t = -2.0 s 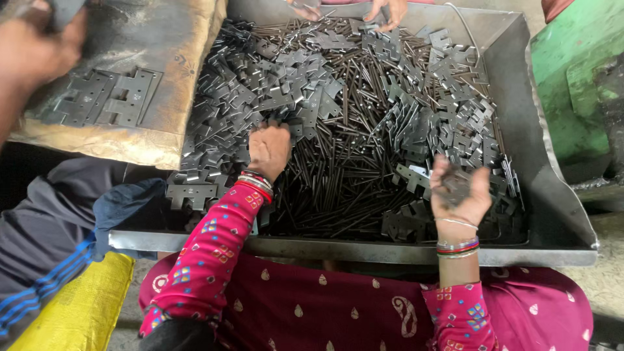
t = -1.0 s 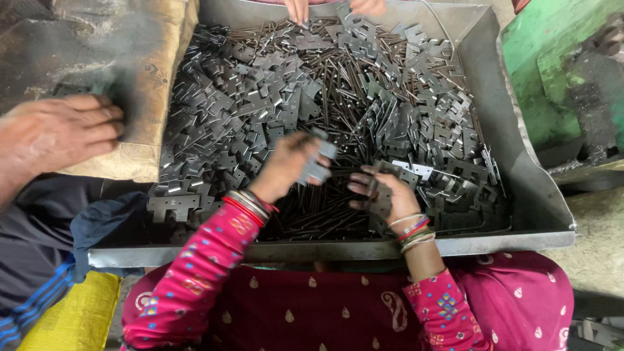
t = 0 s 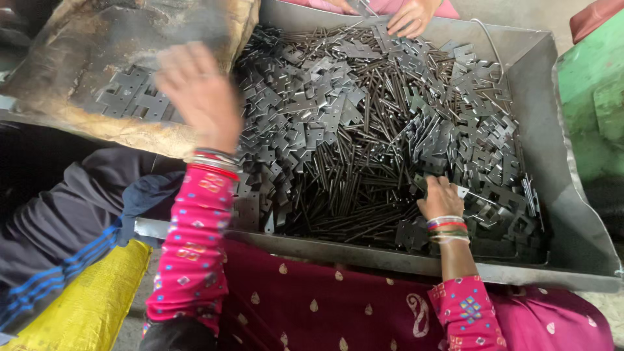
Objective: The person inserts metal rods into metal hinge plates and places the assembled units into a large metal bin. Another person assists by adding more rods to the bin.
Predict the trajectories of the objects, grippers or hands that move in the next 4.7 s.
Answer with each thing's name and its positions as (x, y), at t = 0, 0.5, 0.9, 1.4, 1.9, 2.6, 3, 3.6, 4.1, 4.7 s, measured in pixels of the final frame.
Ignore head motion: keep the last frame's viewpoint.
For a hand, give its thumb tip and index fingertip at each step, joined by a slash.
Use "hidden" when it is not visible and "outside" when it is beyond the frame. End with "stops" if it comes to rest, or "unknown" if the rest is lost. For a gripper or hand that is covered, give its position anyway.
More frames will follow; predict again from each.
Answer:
notched steel hinge plate: (425, 185) (438, 180) (455, 180) (445, 176) (464, 193) (422, 193) (340, 160) (167, 89) stops
two-knuckle steel hinge plate: hidden hidden hidden (376, 144) (397, 187) (432, 186) (369, 159) (267, 116) (185, 81) (185, 81)
notched steel hinge plate: hidden hidden hidden hidden hidden hidden hidden (409, 223) (474, 209) (368, 207)
left hand: (220, 81)/(193, 44) (307, 143)/(307, 139) (316, 138)/(313, 130) (336, 157)/(344, 144) (350, 183)/(359, 169) (392, 205)/(382, 186) (327, 153)/(336, 131) (234, 83)/(206, 59) (288, 144)/(290, 149) (288, 150)/(286, 149)
right hand: (423, 202)/(429, 179) (444, 181)/(456, 165) (451, 172)/(436, 174) (429, 175)/(435, 175) (447, 183)/(442, 181) (403, 191)/(392, 186) (399, 226)/(408, 208) (401, 231)/(405, 220) (485, 189)/(471, 184) (377, 216)/(374, 203)

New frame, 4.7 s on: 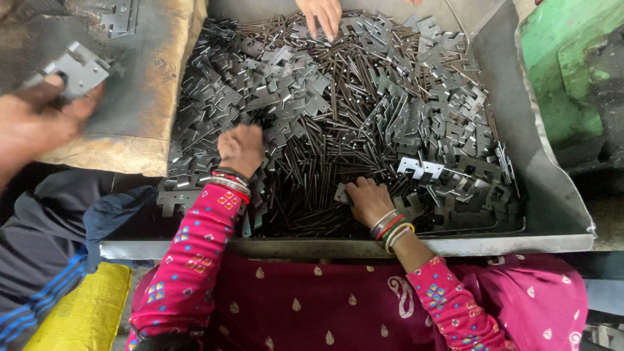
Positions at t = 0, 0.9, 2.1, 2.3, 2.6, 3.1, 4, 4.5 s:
notched steel hinge plate: (344, 194) (386, 191) (87, 100) (87, 100) hidden hidden hidden hidden
two-knuckle steel hinge plate: hidden (315, 141) (108, 102) (108, 102) hidden hidden hidden hidden
notched steel hinge plate: hidden hidden (377, 176) (439, 157) (460, 181) (325, 206) (347, 182) hidden
two-knuckle steel hinge plate: hidden hidden hidden hidden hidden (287, 168) (341, 171) (114, 79)
notched steel hinge plate: hidden hidden (403, 212) (403, 212) (403, 212) (403, 212) (403, 212) (388, 209)
left hand: (258, 146)/(256, 145) (315, 140)/(318, 131) (257, 142)/(245, 133) (250, 164)/(248, 161) (256, 175)/(248, 165) (285, 156)/(278, 151) (333, 188)/(323, 154) (105, 95)/(89, 70)
right hand: (356, 202)/(351, 189) (384, 174)/(369, 170) (417, 172)/(407, 170) (451, 172)/(455, 157) (439, 171)/(434, 159) (337, 212)/(328, 199) (362, 172)/(343, 167) (378, 217)/(393, 209)

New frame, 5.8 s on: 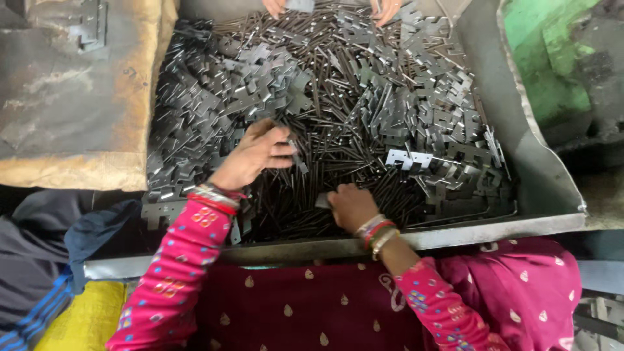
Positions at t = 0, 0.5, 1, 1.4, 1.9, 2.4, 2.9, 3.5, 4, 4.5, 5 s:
notched steel hinge plate: (325, 201) (343, 194) (370, 178) (243, 158) (45, 127) (45, 127) (45, 127) hidden hidden hidden hidden
two-knuckle steel hinge plate: (296, 156) (283, 135) (330, 160) (215, 146) (66, 128) (66, 128) (66, 128) hidden hidden hidden hidden
notched steel hinge plate: hidden hidden hidden hidden (431, 176) (430, 170) (392, 181) (464, 174) (408, 177) (361, 186) (223, 160)
two-knuckle steel hinge plate: hidden hidden hidden hidden hidden hidden (300, 164) (297, 172) (295, 150) (353, 181) (226, 157)
notched steel hinge plate: hidden hidden hidden hidden hidden hidden (363, 193) (356, 191) (356, 191) (352, 192) (349, 192)
left hand: (279, 130)/(280, 122) (281, 132)/(284, 124) (345, 168)/(337, 158) (185, 112)/(178, 85) (169, 109)/(139, 90) (256, 156)/(254, 158) (303, 171)/(299, 157) (304, 169)/(304, 165) (300, 142)/(306, 138) (358, 202)/(346, 174) (204, 119)/(202, 103)
right hand: (331, 208)/(331, 201) (334, 206)/(335, 194) (369, 159)/(353, 162) (386, 166)/(408, 155) (424, 178)/(431, 176) (431, 175)/(436, 172) (397, 178)/(398, 176) (454, 169)/(446, 161) (396, 178)/(401, 176) (375, 173)/(360, 175) (364, 203)/(365, 178)

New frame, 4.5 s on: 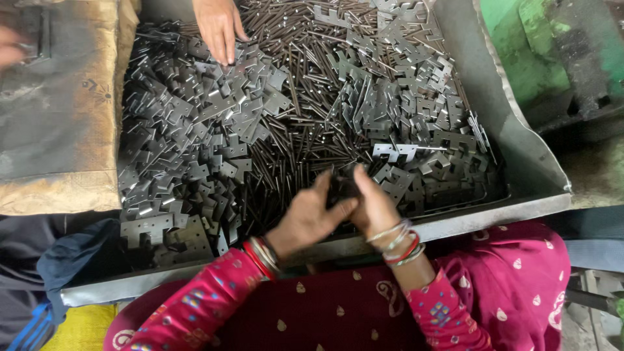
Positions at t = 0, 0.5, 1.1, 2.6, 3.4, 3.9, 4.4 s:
notched steel hinge plate: (346, 185) (200, 169) outside hidden hidden hidden hidden
two-knuckle steel hinge plate: (338, 181) (204, 166) (19, 144) hidden hidden hidden hidden
notched steel hinge plate: (340, 190) (337, 190) (330, 183) (380, 184) (159, 158) outside hidden
two-knuckle steel hinge plate: hidden hidden hidden (283, 145) (48, 102) (21, 138) hidden
notched steel hinge plate: hidden hidden hidden hidden (380, 190) (361, 185) (402, 174)
left hand: (345, 201)/(331, 173) (177, 126)/(174, 110) (221, 143)/(217, 140) (277, 164)/(281, 139) (33, 129)/(10, 105) (222, 151)/(223, 153) (237, 156)/(234, 158)
right hand: (361, 170)/(346, 173) (353, 199)/(352, 174) (355, 178)/(358, 170) (382, 163)/(369, 159) (386, 178)/(405, 172) (376, 176)/(384, 159) (403, 163)/(391, 161)

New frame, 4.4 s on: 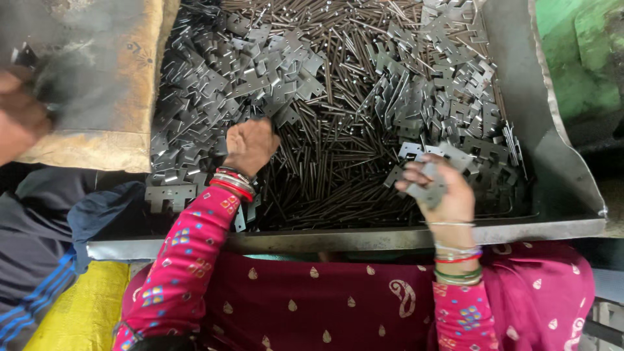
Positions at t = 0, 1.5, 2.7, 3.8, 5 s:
notched steel hinge plate: (438, 175) (415, 175) hidden hidden hidden
two-knuckle steel hinge plate: hidden hidden (323, 130) (85, 73) hidden
notched steel hinge plate: hidden hidden hidden (405, 163) (451, 167)
left hand: (271, 137)/(266, 139) (322, 180)/(320, 168) (306, 138)/(311, 125) (243, 119)/(243, 129) (307, 114)/(311, 112)
right hand: (441, 163)/(429, 160) (410, 158)/(401, 161) (386, 176)/(388, 164) (420, 164)/(413, 159) (442, 155)/(430, 154)

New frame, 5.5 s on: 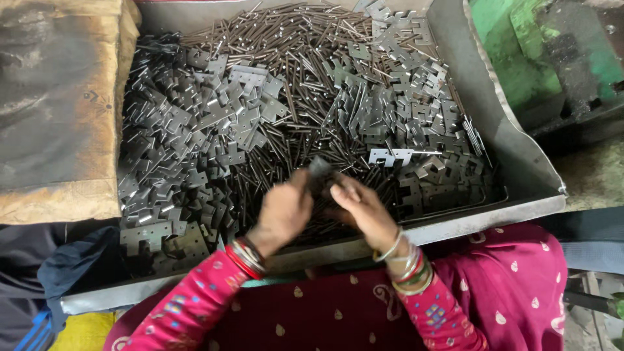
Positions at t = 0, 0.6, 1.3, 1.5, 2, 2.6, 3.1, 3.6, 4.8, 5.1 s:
notched steel hinge plate: (330, 183) (24, 133) outside outside outside hidden hidden hidden hidden hidden
two-knuckle steel hinge plate: (318, 174) (36, 130) (18, 158) (18, 158) (18, 158) hidden hidden hidden hidden hidden
notched steel hinge plate: (391, 157) (385, 151) (433, 135) (389, 155) (339, 155) (339, 155) (408, 160) (325, 169) (12, 126) hidden
two-knuckle steel hinge plate: hidden hidden hidden hidden hidden (303, 158) (280, 147) (303, 169) (30, 125) hidden
left hand: (302, 195)/(303, 172) (37, 147)/outside (231, 158)/(233, 164) (228, 159)/(229, 162) (229, 165)/(229, 162) (286, 176)/(281, 166) (273, 153)/(276, 140) (294, 177)/(296, 161) (265, 132)/(242, 116) (272, 141)/(248, 126)
right hand: (339, 189)/(337, 178) (382, 151)/(392, 138) (434, 153)/(422, 136) (381, 160)/(370, 150) (340, 164)/(348, 153) (343, 169)/(351, 156) (402, 141)/(397, 141) (329, 181)/(337, 161) (370, 152)/(369, 150) (379, 149)/(369, 154)

